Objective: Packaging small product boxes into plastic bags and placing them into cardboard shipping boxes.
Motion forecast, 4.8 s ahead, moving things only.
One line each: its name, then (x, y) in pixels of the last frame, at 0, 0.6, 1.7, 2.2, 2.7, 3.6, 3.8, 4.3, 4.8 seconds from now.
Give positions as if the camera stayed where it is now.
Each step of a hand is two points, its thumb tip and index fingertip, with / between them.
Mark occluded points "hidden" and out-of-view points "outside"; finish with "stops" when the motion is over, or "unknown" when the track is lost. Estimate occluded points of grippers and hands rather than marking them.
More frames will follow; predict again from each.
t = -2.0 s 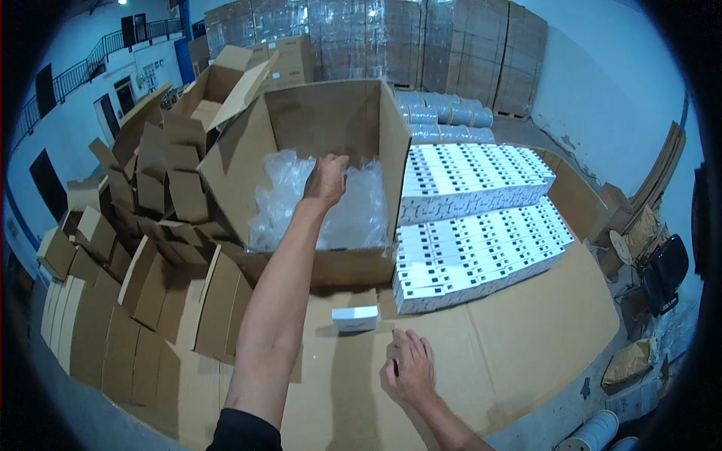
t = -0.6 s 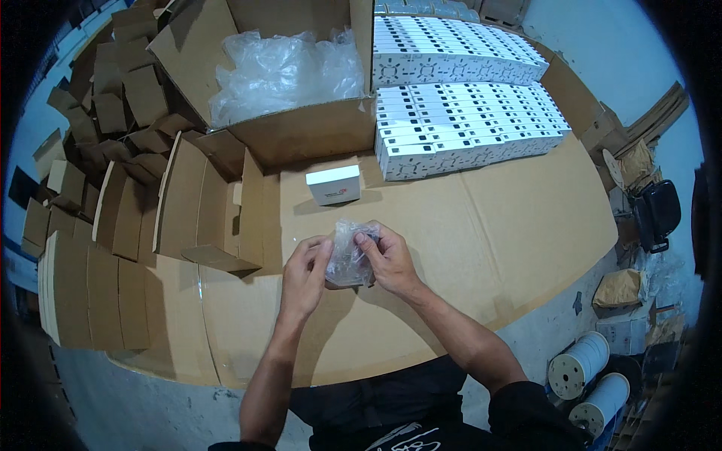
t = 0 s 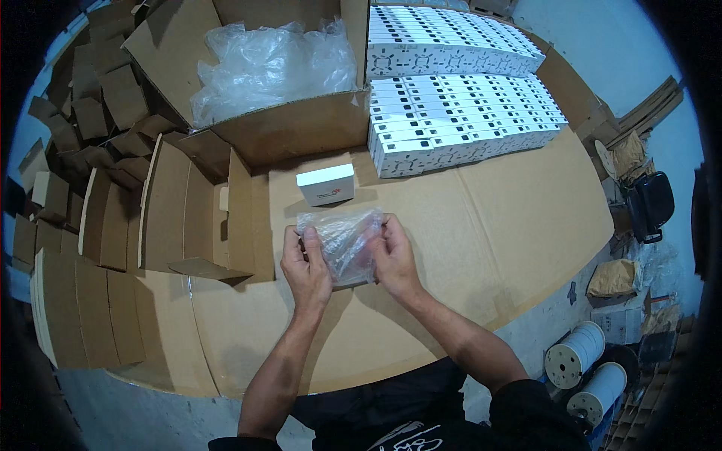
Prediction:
clear plastic bag: (342, 246) (324, 244) (339, 256) (352, 254) (350, 245) (339, 243) (342, 251) (340, 240) (332, 237)
left hand: (311, 227)/(316, 243) (281, 223)/(288, 232) (293, 225)/(301, 230) (356, 264)/(347, 244) (354, 257)/(344, 239) (350, 253)/(337, 231) (356, 262)/(342, 237) (346, 265)/(334, 236) (335, 254)/(326, 235)
right hand: (368, 227)/(365, 229) (380, 230)/(381, 220) (367, 232)/(365, 243) (370, 229)/(365, 232) (364, 219)/(361, 198) (344, 250)/(330, 232) (344, 253)/(316, 229) (371, 185)/(361, 156) (355, 189)/(351, 166)

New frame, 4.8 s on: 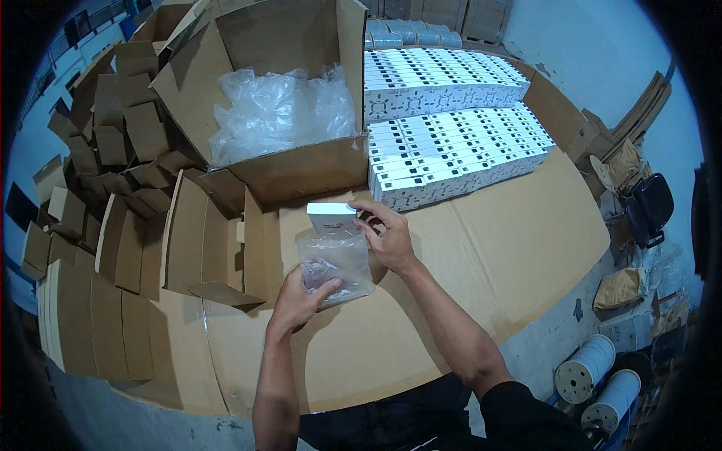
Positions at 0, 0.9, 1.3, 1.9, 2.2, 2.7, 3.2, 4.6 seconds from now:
small white box with red logo: (334, 219) (337, 215) (340, 236) (332, 257) (326, 249) (332, 259) (332, 262) (337, 267)
left hand: (339, 283)/(331, 266) (337, 286)/(332, 274) (337, 287)/(329, 268) (327, 260)/(325, 253) (312, 250)/(310, 244) (303, 249)/(307, 236) (298, 250)/(305, 237) (303, 258)/(295, 253)
right hand: (356, 224)/(352, 204) (369, 223)/(377, 210) (369, 230)/(375, 217) (355, 237)/(356, 229) (341, 247)/(337, 243) (358, 226)/(342, 226) (358, 231)/(350, 223) (362, 240)/(361, 238)

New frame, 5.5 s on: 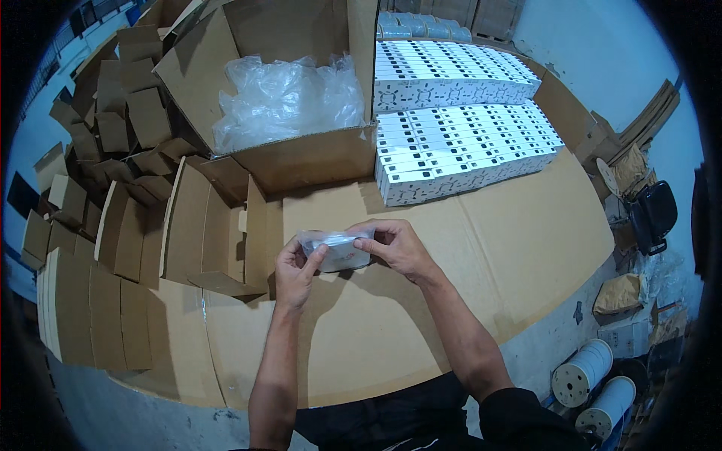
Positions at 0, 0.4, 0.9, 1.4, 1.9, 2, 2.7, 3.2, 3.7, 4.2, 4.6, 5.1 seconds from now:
small white box with red logo: (341, 253) (343, 252) (343, 252) (344, 254) (351, 251) (348, 251) (342, 252) (281, 169) (233, 174) (233, 188) stops
clear plastic bag: (338, 249) (342, 248) (341, 249) (342, 251) (349, 249) (347, 252) (341, 253) (277, 170) (231, 175) (231, 188) stops
left hand: (326, 247)/(324, 235) (319, 245)/(309, 251) (317, 244)/(304, 252) (315, 244)/(302, 253) (340, 261)/(335, 245) (337, 259)/(334, 240) (340, 254)/(329, 231) (352, 295)/(331, 262) (353, 291)/(336, 259) (354, 293)/(336, 260) (352, 294)/(335, 261) (342, 287)/(329, 256)
right hand: (356, 243)/(349, 232) (360, 238)/(368, 240) (371, 231)/(370, 220) (363, 248)/(356, 237) (364, 247)/(357, 233) (362, 248)/(356, 233) (365, 247)/(358, 232) (317, 172)/(317, 156) (261, 170)/(257, 157) (257, 180)/(250, 171) (252, 179)/(258, 172) (281, 207)/(277, 186)

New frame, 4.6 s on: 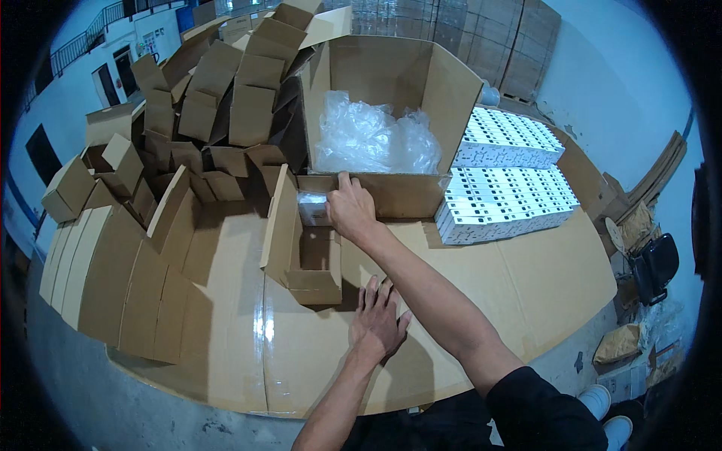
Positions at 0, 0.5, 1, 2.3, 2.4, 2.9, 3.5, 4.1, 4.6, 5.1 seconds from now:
small white box with red logo: hidden hidden hidden (453, 157) (455, 157) (476, 181) (418, 239) (409, 248) (419, 245) (419, 245)
left hand: (406, 315)/(394, 285) (399, 307)/(391, 279) (384, 264)/(381, 245) (388, 267)/(385, 246) (389, 267)/(386, 247) (392, 256)/(389, 241) (392, 248)/(390, 237) (387, 262)/(381, 237) (396, 229)/(387, 216) (362, 116)/(346, 102)
right hand: (330, 201)/(335, 196) (364, 229)/(358, 211) (480, 254)/(475, 254) (458, 164)/(460, 146) (459, 164)/(460, 147) (478, 191)/(481, 178) (431, 258)/(433, 247) (421, 262)/(430, 248) (436, 282)/(439, 261) (430, 288)/(432, 269)

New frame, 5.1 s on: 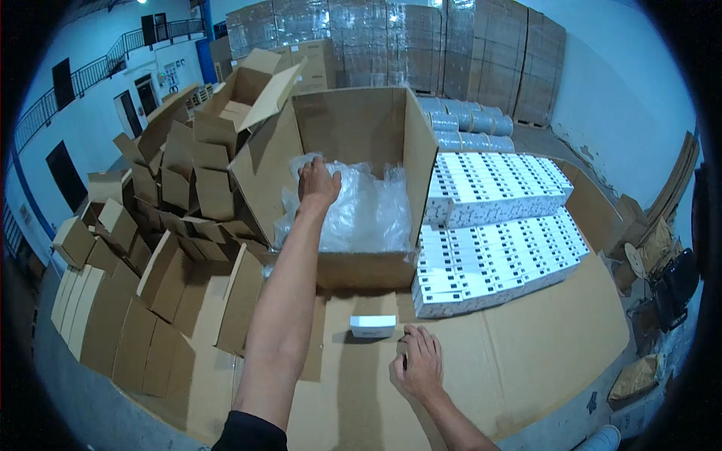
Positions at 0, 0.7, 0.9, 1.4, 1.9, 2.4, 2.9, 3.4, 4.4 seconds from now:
clear plastic bag: (309, 168) (333, 170) (373, 320) (385, 382) (376, 368) (378, 376) (386, 364) (380, 376) (373, 380)
left hand: (344, 175)/(328, 160) (341, 173)/(336, 175) (371, 310)/(367, 310) (374, 370)/(370, 372) (347, 358)/(343, 354) (351, 356)/(346, 353) (360, 355)/(362, 357) (347, 350)/(352, 349) (343, 349)/(342, 348)
right hand: (405, 358)/(410, 339) (406, 354)/(412, 338) (411, 364)/(412, 352) (412, 370)/(416, 364) (390, 380)/(395, 367) (401, 366)/(401, 356) (418, 349)/(416, 346) (402, 363)/(400, 358) (404, 370)/(403, 371)

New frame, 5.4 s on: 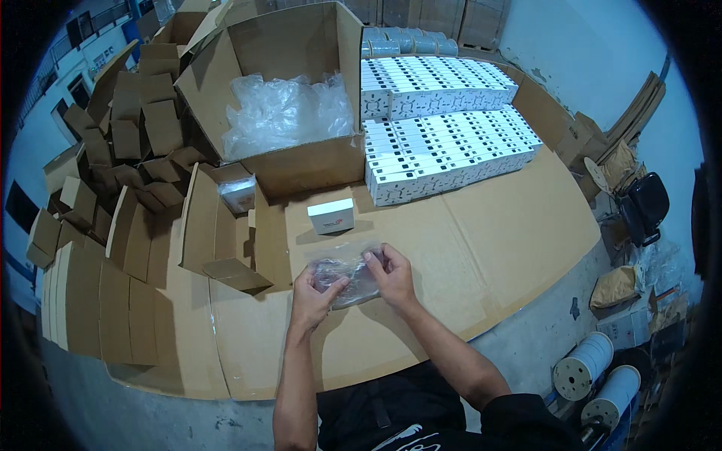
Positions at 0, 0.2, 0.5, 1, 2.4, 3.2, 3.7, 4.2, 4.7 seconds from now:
small white box with red logo: (332, 215) (332, 215) (332, 215) (332, 215) (333, 216) (342, 213) (341, 239) (333, 248) (336, 251)
clear plastic bag: (346, 276) (350, 269) (348, 276) (343, 276) (340, 261) (335, 263) (338, 267) (338, 262) (336, 252)
left hand: (347, 280)/(336, 264) (349, 281)/(338, 265) (348, 281)/(338, 265) (347, 278)/(333, 262) (350, 284)/(333, 261) (347, 282)/(328, 260) (345, 277)/(329, 259) (327, 253)/(319, 247) (311, 235)/(314, 227)
right hand: (370, 249)/(370, 258) (385, 224)/(382, 222) (351, 252)/(349, 236) (347, 268)/(343, 256) (353, 217)/(354, 200) (373, 214)/(379, 202) (365, 227)/(369, 218) (353, 233)/(353, 225) (347, 224)/(338, 227)

